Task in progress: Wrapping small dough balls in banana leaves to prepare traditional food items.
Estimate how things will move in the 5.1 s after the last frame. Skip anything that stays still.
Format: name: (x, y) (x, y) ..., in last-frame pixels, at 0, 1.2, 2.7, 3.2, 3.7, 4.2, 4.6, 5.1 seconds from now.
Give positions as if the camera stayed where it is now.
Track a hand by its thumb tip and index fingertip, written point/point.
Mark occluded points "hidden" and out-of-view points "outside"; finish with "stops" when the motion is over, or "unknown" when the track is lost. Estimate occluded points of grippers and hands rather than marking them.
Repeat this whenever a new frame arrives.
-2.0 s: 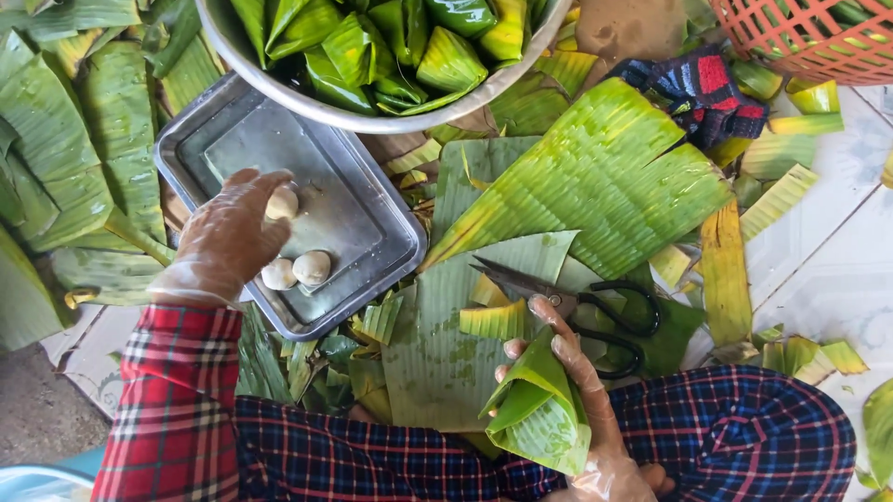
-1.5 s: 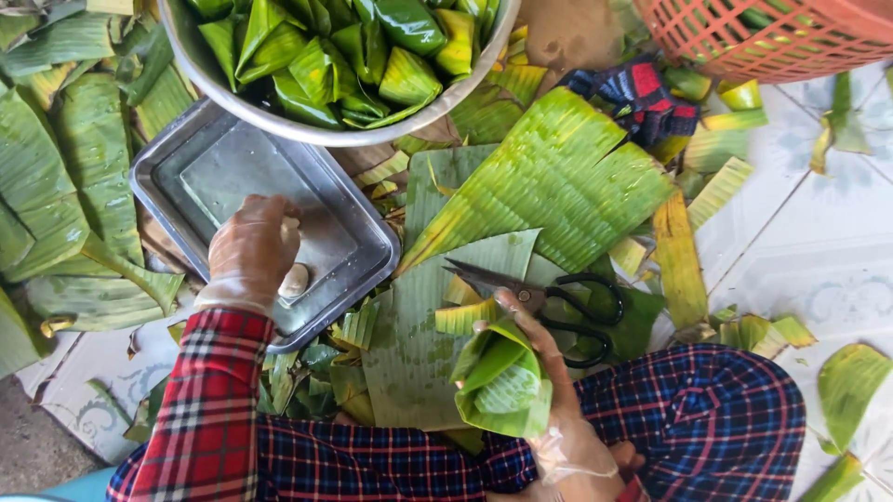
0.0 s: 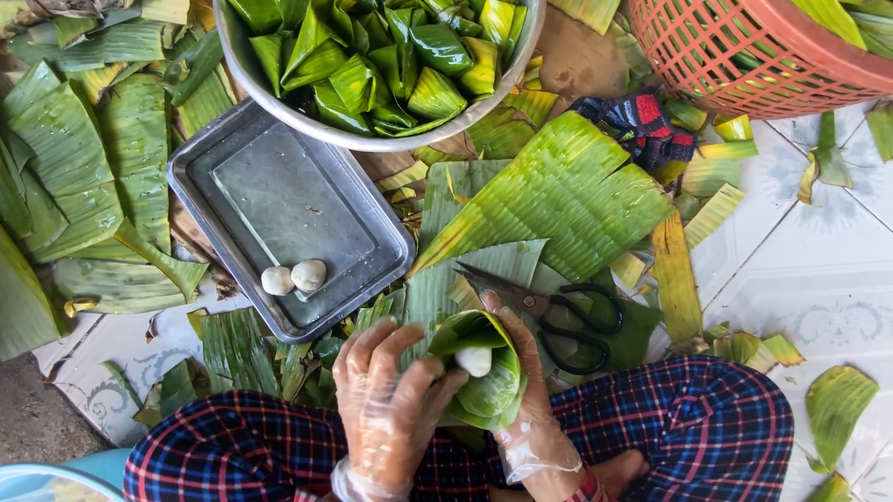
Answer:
white dough ball: (474, 361) hidden outside (578, 472) (551, 444) (519, 459) (514, 500) (531, 439)
folded banana leaf cone wrapper: (477, 370) outside outside (563, 477) (531, 443) (498, 460) outside (514, 453)
left hand: (463, 372)/(440, 366) outside outside/(540, 473) outside/(570, 469) outside/(553, 477) (495, 496)/(490, 425) (498, 495)/(526, 456) (495, 489)/(450, 401)
right hand: (504, 326)/(490, 303) outside/(523, 496) outside/(492, 452) (510, 482)/(537, 406) (538, 425)/(559, 388) (505, 437)/(528, 399) (499, 492)/(487, 437) (602, 458)/(527, 395)

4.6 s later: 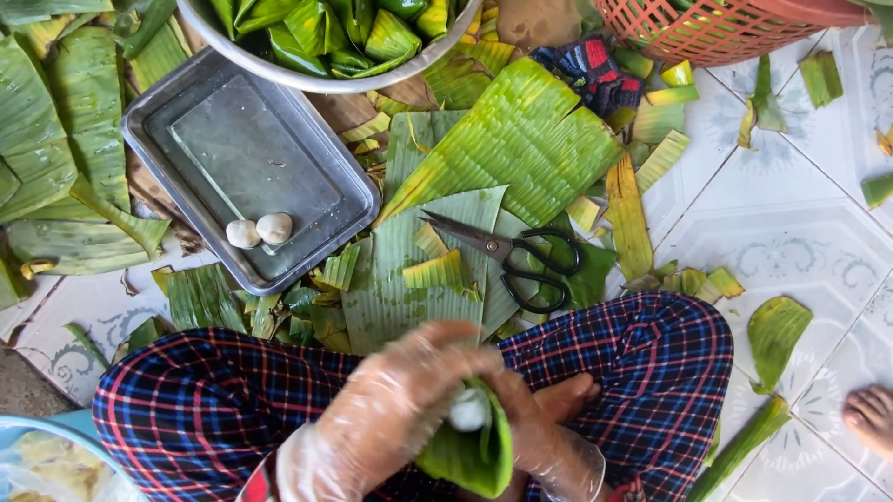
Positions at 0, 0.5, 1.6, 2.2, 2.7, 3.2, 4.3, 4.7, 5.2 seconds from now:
white dough ball: (469, 410) (489, 366) (488, 357) (489, 354) hidden hidden hidden hidden hidden
folded banana leaf cone wrapper: (467, 439) (475, 383) (480, 368) (462, 356) (480, 352) (483, 365) (462, 339) (438, 348) (439, 352)
left hand: (454, 405)/(477, 365) (447, 391)/(406, 321) (499, 423)/(463, 351) (493, 393)/(484, 383) (467, 384)/(453, 368) (467, 380)/(463, 326) (457, 357)/(449, 309) (443, 357)/(438, 324) (448, 357)/(452, 336)
right hand: (459, 415)/(448, 368) (553, 377)/(488, 333) (552, 372)/(490, 322) (493, 345)/(494, 321) (488, 363)/(475, 327) (567, 381)/(542, 379) (473, 366)/(474, 324) (454, 382)/(463, 355) (456, 379)/(461, 364)

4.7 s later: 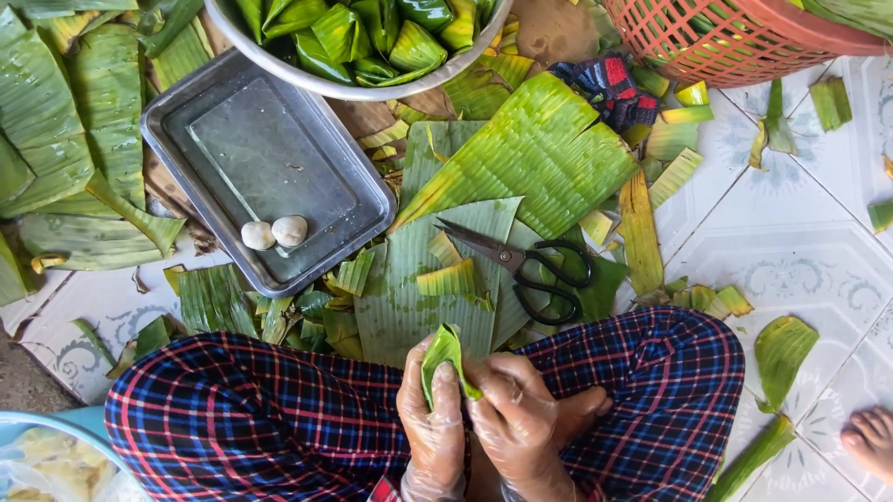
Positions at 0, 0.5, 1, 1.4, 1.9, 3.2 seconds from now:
folded banana leaf cone wrapper: (445, 363) (446, 367) (444, 367) (470, 395) (467, 413) (485, 340)
left hand: (450, 372)/(446, 338) (454, 373)/(459, 351) (463, 392)/(454, 326) (467, 412)/(458, 330) (444, 398)/(472, 323) (446, 359)/(489, 359)
right hand: (461, 398)/(471, 371) (463, 394)/(470, 381) (467, 409)/(460, 378) (467, 405)/(455, 369) (465, 467)/(452, 388) (504, 339)/(511, 315)

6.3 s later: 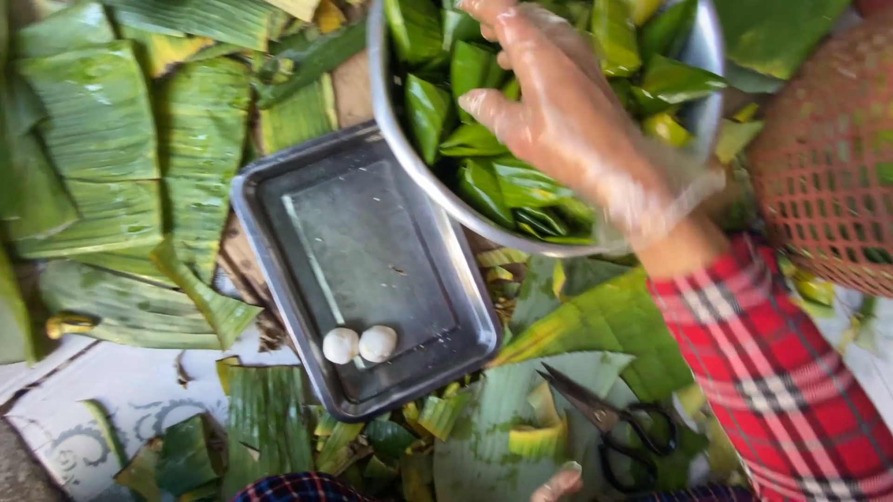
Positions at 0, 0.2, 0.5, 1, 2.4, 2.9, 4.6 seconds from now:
black-handled scissors: (610, 420) (610, 420) (610, 420) (684, 400) (686, 434) stops
bright green ribbed banana leaf: (614, 321) (614, 321) (614, 321) (666, 312) (625, 297) (653, 316) (670, 283)
pale gray-green banana leaf piece: (519, 432) (519, 432) (519, 432) (519, 432) (588, 418) (667, 440) (641, 349)
small pale yellow leaf scrap: (543, 404) (543, 404) (543, 404) (543, 404) (582, 378) (637, 367) (601, 343)
right hand: (480, 102)/(464, 1) (580, 304)/(587, 238) (619, 429)/(641, 382) (658, 405)/(705, 369) (621, 404)/(633, 374) (695, 423)/(755, 390) (687, 361)/(721, 331)

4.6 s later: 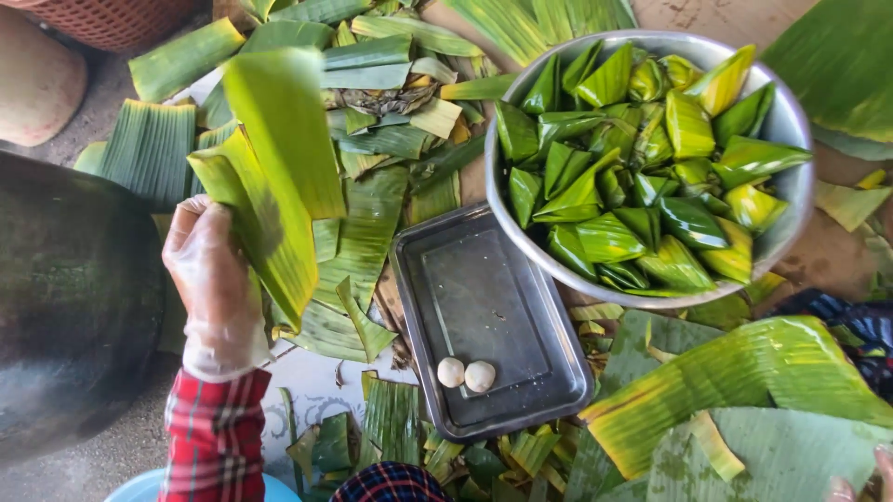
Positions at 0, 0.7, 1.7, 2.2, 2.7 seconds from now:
pale gray-green banana leaf piece: (767, 457) (794, 426) hidden hidden hidden
broad glossy green banana leaf sheet: (272, 181) (663, 471) (672, 415) (842, 443) (719, 432)
left hand: (226, 208)/(230, 207) (624, 458)/(641, 419) (582, 487)/(593, 475) outside/(616, 448) outside/(614, 417)
right hand: (836, 484)/(879, 448) outside/(804, 467) outside/(610, 444) outside outside

